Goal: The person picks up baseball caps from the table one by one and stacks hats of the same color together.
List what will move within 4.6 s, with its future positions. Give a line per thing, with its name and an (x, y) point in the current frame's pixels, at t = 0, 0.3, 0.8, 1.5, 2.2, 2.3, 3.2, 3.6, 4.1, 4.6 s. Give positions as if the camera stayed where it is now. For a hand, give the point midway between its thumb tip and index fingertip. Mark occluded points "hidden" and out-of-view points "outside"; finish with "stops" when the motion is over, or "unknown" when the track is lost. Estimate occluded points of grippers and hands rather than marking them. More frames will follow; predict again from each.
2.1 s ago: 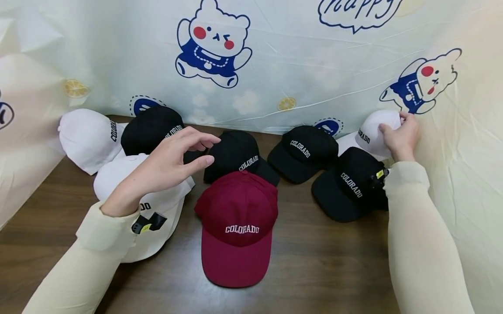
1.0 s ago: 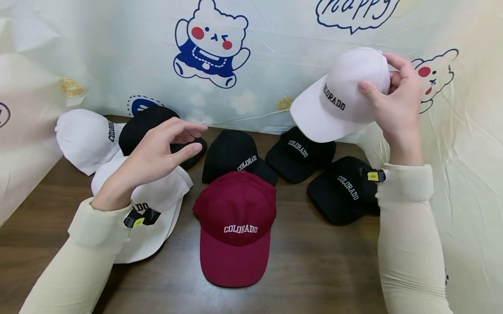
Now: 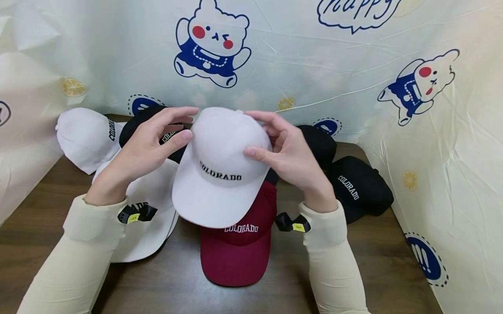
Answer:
white Colorado baseball cap: (222, 164) (208, 180) (196, 186) (153, 190) (129, 197) (128, 196) (131, 201) stops
left hand: (187, 123) (186, 130) (168, 143) (124, 140) (102, 149) (103, 150) (107, 161) (107, 162) (108, 162) (79, 140)
right hand: (239, 133) (220, 147) (208, 154) (185, 161) (157, 165) (156, 165) (156, 171) (157, 170) (162, 172) (172, 167)

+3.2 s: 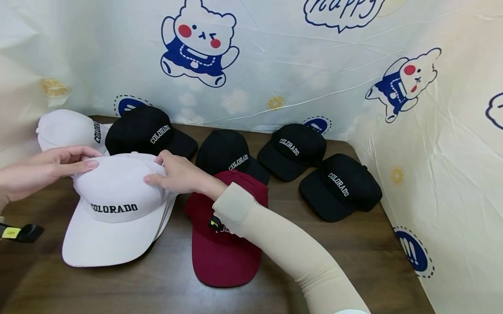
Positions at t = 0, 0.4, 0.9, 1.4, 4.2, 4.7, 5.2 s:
white Colorado baseball cap: (71, 132) (71, 132) (71, 132) (71, 132) hidden hidden (121, 154)
left hand: (91, 164) (92, 165) (93, 165) (61, 143) unknown
right hand: (143, 173) (145, 173) (150, 174) (159, 169) (205, 149) (203, 148) (195, 150)

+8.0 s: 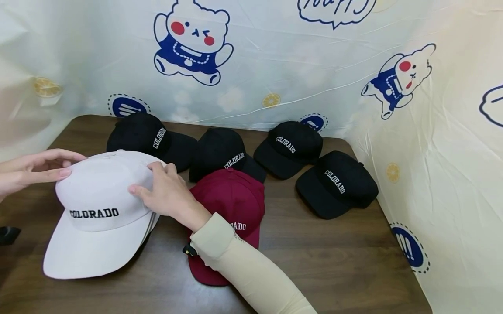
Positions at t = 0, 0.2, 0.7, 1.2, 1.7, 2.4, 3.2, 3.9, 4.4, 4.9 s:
white Colorado baseball cap: (101, 209) (99, 209) (78, 201) stops
black Colorado baseball cap: (336, 183) (336, 183) (336, 183) (336, 183) (336, 183) (330, 183) (330, 189) (314, 203) (314, 208) (310, 212)
left hand: (72, 166) (70, 166) (52, 156) (110, 149) (204, 162) (269, 178) (296, 167) (306, 164) (303, 178) (299, 183)
right hand: (130, 177) (128, 176) (151, 169) (270, 144) (343, 158) (357, 177) (357, 179) (337, 181) (334, 175) (325, 177)

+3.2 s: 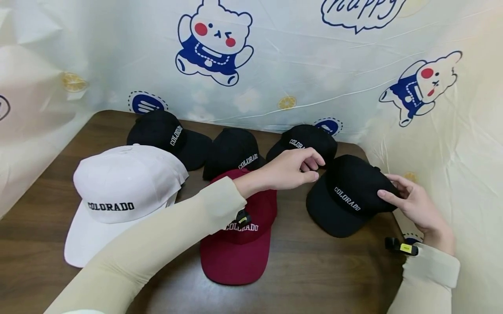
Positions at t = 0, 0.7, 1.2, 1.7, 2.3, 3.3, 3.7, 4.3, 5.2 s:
black Colorado baseball cap: (349, 194) (337, 208) (337, 212) (332, 217) (326, 216) stops
left hand: (314, 170) (323, 168) (319, 182) (314, 186) (307, 184) (302, 165) (294, 151) (277, 154) (267, 156)
right hand: (373, 186) (354, 187) (350, 181) (340, 182) (332, 181) (345, 162) (348, 137) (335, 136) (321, 143)

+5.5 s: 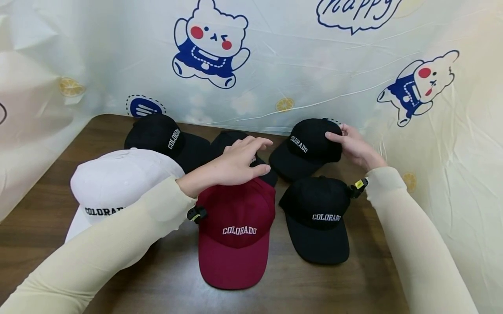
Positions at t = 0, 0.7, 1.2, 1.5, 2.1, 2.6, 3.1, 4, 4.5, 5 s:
black Colorado baseball cap: (307, 148) (331, 129) (333, 165) (331, 190) (327, 213) (328, 218) (338, 225) (328, 222) (322, 220) (320, 219)
left hand: (263, 155) (262, 141) (279, 135) (293, 137) (305, 173) (315, 183) (326, 182) (312, 186) (307, 187) (303, 185)
right hand: (323, 134) (360, 111) (367, 138) (360, 159) (353, 180) (363, 186) (368, 185) (346, 185) (340, 188) (339, 188)

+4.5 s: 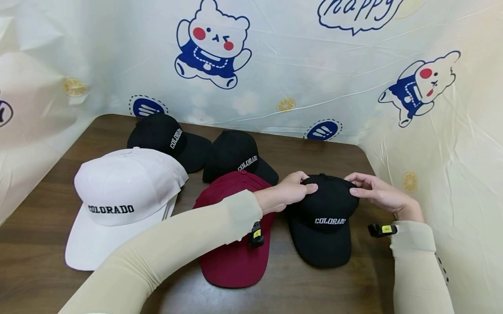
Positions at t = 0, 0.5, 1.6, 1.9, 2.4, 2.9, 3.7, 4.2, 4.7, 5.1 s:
black Colorado baseball cap: (237, 154) (237, 154) (237, 154) (237, 154) (237, 154) (242, 154) (245, 153) (249, 142) (274, 124) (303, 152)
left hand: (308, 187) (304, 185) (299, 183) (270, 153) (223, 136) (214, 142) (224, 144) (231, 129) (249, 110) (277, 133)
right hand: (341, 188) (340, 188) (350, 183) (352, 176) (336, 166) (318, 173) unknown

